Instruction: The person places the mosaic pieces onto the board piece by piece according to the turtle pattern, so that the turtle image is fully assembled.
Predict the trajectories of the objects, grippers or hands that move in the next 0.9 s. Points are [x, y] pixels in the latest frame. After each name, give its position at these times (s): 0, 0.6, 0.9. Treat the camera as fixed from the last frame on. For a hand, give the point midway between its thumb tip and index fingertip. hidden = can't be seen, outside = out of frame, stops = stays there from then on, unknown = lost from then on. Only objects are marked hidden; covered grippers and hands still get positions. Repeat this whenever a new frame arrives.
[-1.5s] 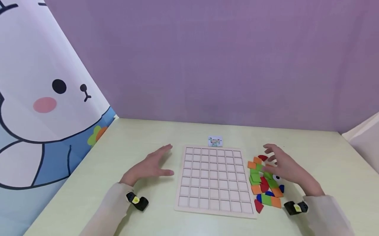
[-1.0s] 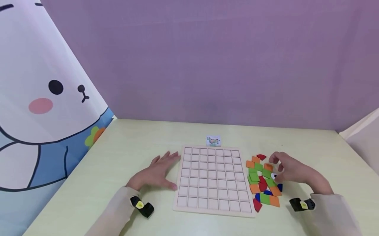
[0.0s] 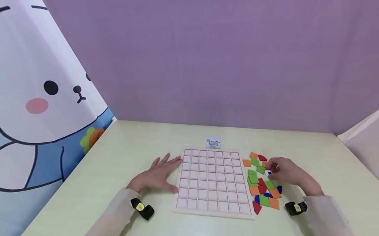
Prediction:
white round eye piece: [269, 173] [263, 174] [259, 171]
right hand: [267, 175] [261, 176] [255, 173]

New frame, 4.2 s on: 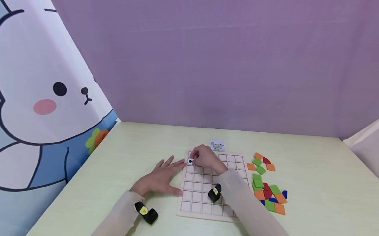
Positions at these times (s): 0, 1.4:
right hand: [191, 161] [209, 166]

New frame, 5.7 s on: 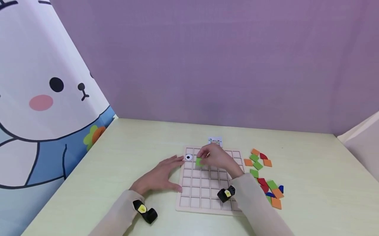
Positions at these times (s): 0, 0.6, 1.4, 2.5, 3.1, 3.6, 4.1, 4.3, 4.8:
green square tile: [200, 162] [191, 163] [188, 165] stops
right hand: [198, 161] [190, 162] [187, 163] [210, 164] [239, 159] [258, 157] [260, 159] [259, 160] [259, 163]

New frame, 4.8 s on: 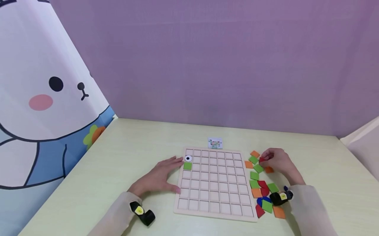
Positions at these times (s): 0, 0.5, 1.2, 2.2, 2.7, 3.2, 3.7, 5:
red quarter-circle tile: [262, 159] [261, 157] [245, 152] [216, 153] [203, 156] [197, 159] stops
right hand: [260, 162] [259, 159] [243, 154] [214, 152] [202, 156] [196, 158] [195, 159] [203, 159]

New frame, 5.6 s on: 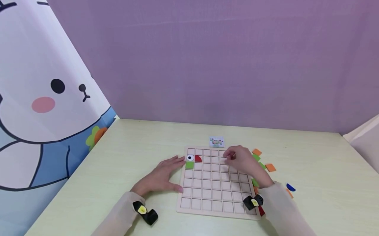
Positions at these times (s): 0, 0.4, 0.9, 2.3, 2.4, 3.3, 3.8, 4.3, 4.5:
green square tile: [257, 174] [257, 174] [257, 174] [255, 175] [255, 175] [255, 173] [247, 168] [231, 165] [225, 164]
right hand: [223, 160] [234, 164] [247, 169] [253, 176] [253, 176] [255, 173] [245, 168] [229, 163] [223, 163]

